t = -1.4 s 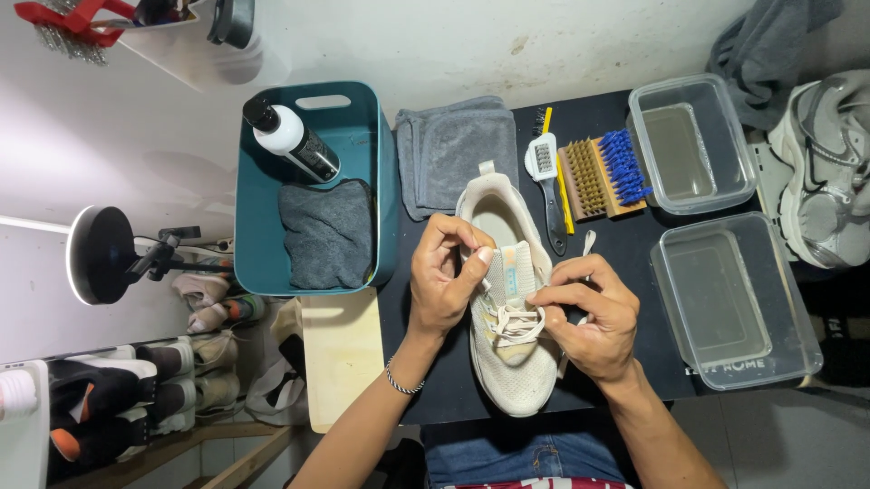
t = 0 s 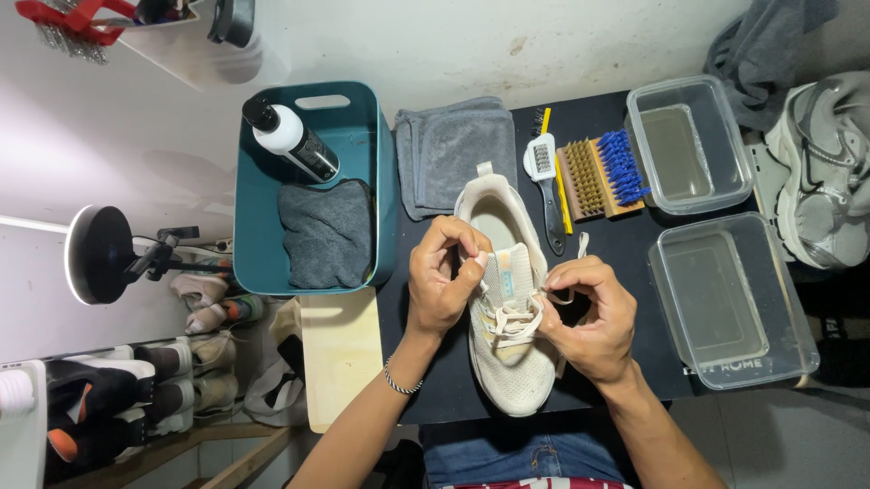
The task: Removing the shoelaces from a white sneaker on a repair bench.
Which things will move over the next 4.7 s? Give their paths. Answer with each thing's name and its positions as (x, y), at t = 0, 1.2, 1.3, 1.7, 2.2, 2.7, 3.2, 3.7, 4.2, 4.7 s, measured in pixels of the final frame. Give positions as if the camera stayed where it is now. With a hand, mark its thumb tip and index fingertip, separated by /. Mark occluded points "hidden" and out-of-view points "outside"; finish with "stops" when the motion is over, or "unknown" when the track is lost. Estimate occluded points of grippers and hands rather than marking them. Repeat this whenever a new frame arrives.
white shoelace: (521, 321) (535, 310) (531, 312) (509, 318) (516, 329) (505, 326) (516, 326) (513, 330) (503, 320) (516, 329)
left hand: (486, 252)/(473, 258) (535, 287)/(523, 288) (532, 286)/(523, 289) (470, 273)/(477, 291) (532, 286)/(526, 278) (500, 284)/(494, 298) (520, 285)/(518, 285) (532, 287)/(514, 295) (498, 294)/(482, 297) (528, 288)/(514, 288)
right hand: (535, 291)/(556, 288) (530, 297)/(549, 282) (529, 298)/(547, 283) (527, 295)/(545, 280) (527, 298)/(553, 304) (524, 298)/(553, 306) stops

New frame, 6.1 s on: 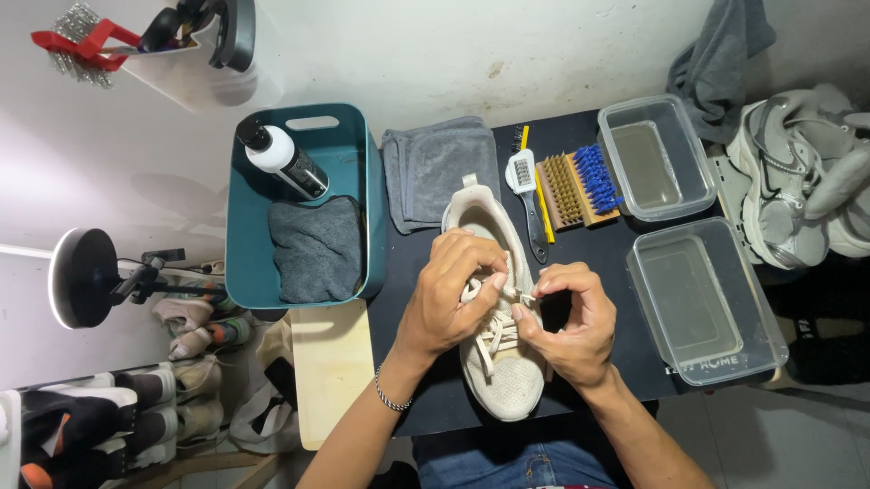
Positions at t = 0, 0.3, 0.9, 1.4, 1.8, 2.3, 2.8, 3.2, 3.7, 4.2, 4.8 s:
white shoelace: (498, 326) (499, 324) (493, 324) (490, 334) (501, 333) (491, 339) (487, 338) (495, 340) (502, 332) (523, 327) (490, 331)
left hand: (506, 276)/(503, 273) (510, 278)/(494, 289) (465, 279)/(488, 255) (434, 274)/(467, 278) (478, 272)/(472, 267) (443, 325)/(472, 317) (473, 275)/(487, 270) (489, 266)/(491, 260) (481, 264)/(488, 268) (481, 264)/(486, 270) (486, 268)/(474, 276)
right hand: (512, 302)/(543, 296) (514, 303)/(542, 296) (523, 302)/(496, 295) (517, 313)/(498, 321) (537, 330)/(546, 345) (529, 349)/(533, 341) (506, 334)/(502, 315) (528, 323)/(512, 324) (596, 330)/(599, 344) (792, 441)/(769, 389) (511, 334)/(506, 314)

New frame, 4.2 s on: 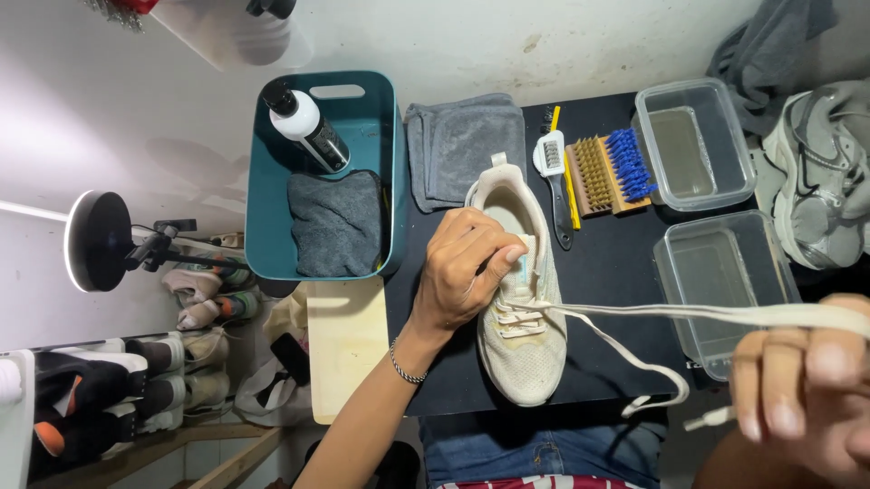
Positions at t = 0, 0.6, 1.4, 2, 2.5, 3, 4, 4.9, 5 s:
white shoelace: (557, 312) (518, 316) (514, 317) (515, 327) (529, 328) (513, 318) (514, 323) (509, 324) (507, 321)
left hand: (515, 246)/(517, 253) (520, 250)/(504, 258) (516, 245)/(500, 264) (515, 246)/(493, 271) (520, 247)/(496, 276) (522, 256)/(495, 276) (522, 255)/(496, 275) (541, 264)/(498, 284) (542, 264)/(497, 284)
right hand: (855, 442)/(828, 387) (539, 320)/(535, 299) (503, 329)/(523, 318) (503, 356)/(520, 333) (563, 431)/(578, 430) (498, 331)/(519, 333) (498, 349)/(523, 336) (498, 332)/(524, 337) (503, 335)/(522, 344)

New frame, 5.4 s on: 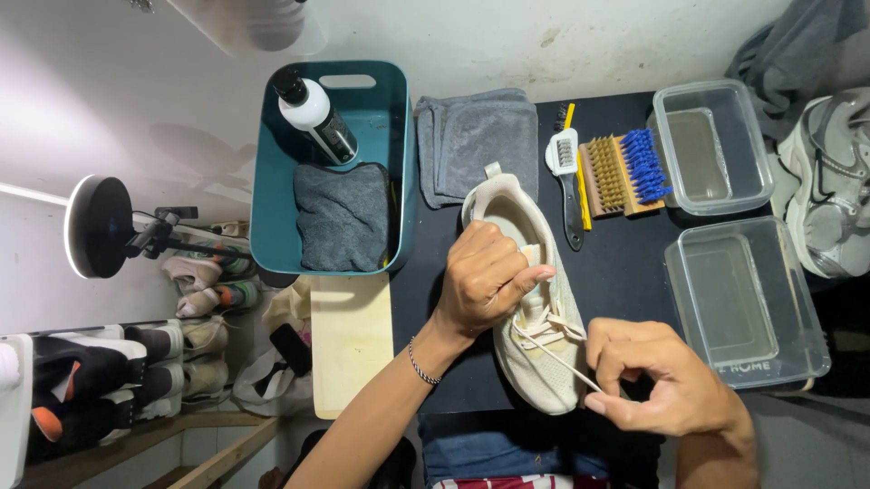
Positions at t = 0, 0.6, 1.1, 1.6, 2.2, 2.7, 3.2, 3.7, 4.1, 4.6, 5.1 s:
left hand: (548, 268)/(504, 285) (560, 276)/(512, 290) (566, 271)/(515, 288) (550, 265)/(507, 282) (545, 260)/(531, 281) (544, 278)/(536, 283) (552, 304)/(542, 300) (552, 301)/(543, 297) (538, 297)/(529, 295) (545, 295)/(528, 298) (558, 291)/(543, 291)
right hand: (583, 400)/(618, 401) (594, 318)/(605, 336) (514, 363)/(537, 338) (545, 382)/(510, 373) (559, 322)/(564, 310) (580, 304)/(583, 300) (578, 292)/(581, 286) (554, 299)/(568, 283) (560, 295)/(566, 287) stops

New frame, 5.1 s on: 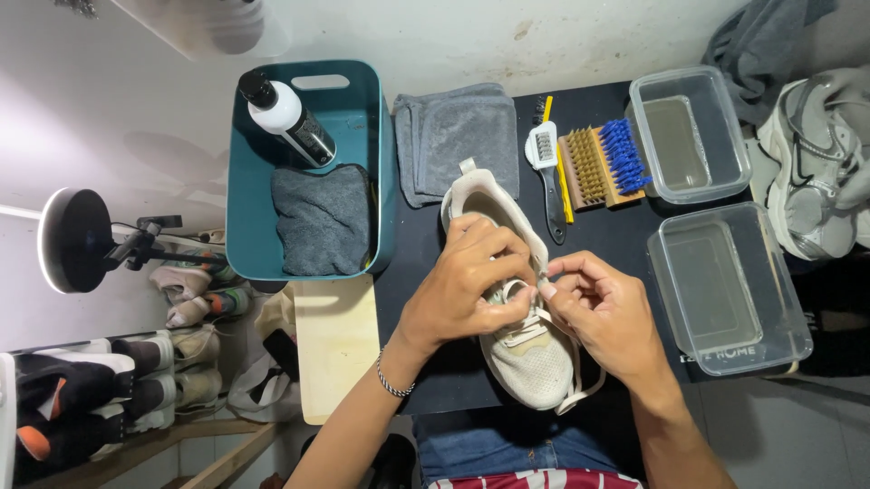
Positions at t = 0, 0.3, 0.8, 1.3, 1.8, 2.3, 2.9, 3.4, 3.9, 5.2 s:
left hand: (539, 285)/(524, 286) (506, 277)/(488, 274) (534, 292)/(525, 288) (513, 288)/(512, 288) (523, 280)/(516, 280) (497, 298)/(491, 267) (524, 288)/(522, 288) (513, 275)/(511, 278) (529, 286)/(517, 279) (525, 271)/(518, 270)
right hand: (546, 290)/(545, 277) (546, 289)/(546, 278) (590, 295)/(588, 257) (729, 286)/(742, 280) (530, 302)/(547, 296) (544, 301)/(540, 299) (528, 312)/(544, 276) (545, 306)/(542, 273) (533, 309)/(542, 279) (531, 315)/(548, 299)

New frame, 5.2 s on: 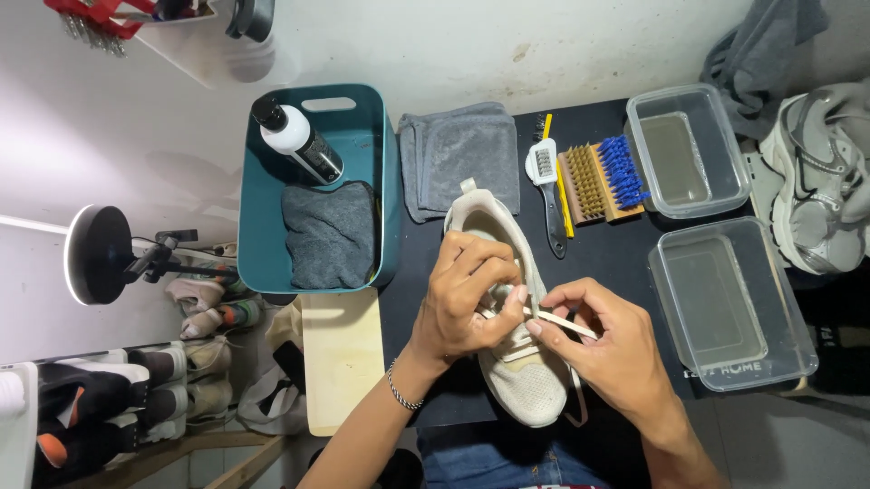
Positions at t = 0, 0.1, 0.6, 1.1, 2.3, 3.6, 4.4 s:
white shoelace: (526, 330) (523, 329) (528, 336) (524, 336) (526, 335) (500, 322) (496, 328)
left hand: (520, 286)/(514, 285) (493, 277)/(508, 273) (545, 311)/(528, 309) (517, 305)/(514, 302) (523, 306)/(516, 304) (467, 269)/(476, 277) (469, 279)/(480, 292)
right hand: (530, 329)/(546, 313) (529, 327)/(546, 313) (545, 313)/(546, 297) (539, 315)/(542, 299) (543, 310)/(552, 295) (499, 357)/(513, 348) (508, 346)/(509, 327)

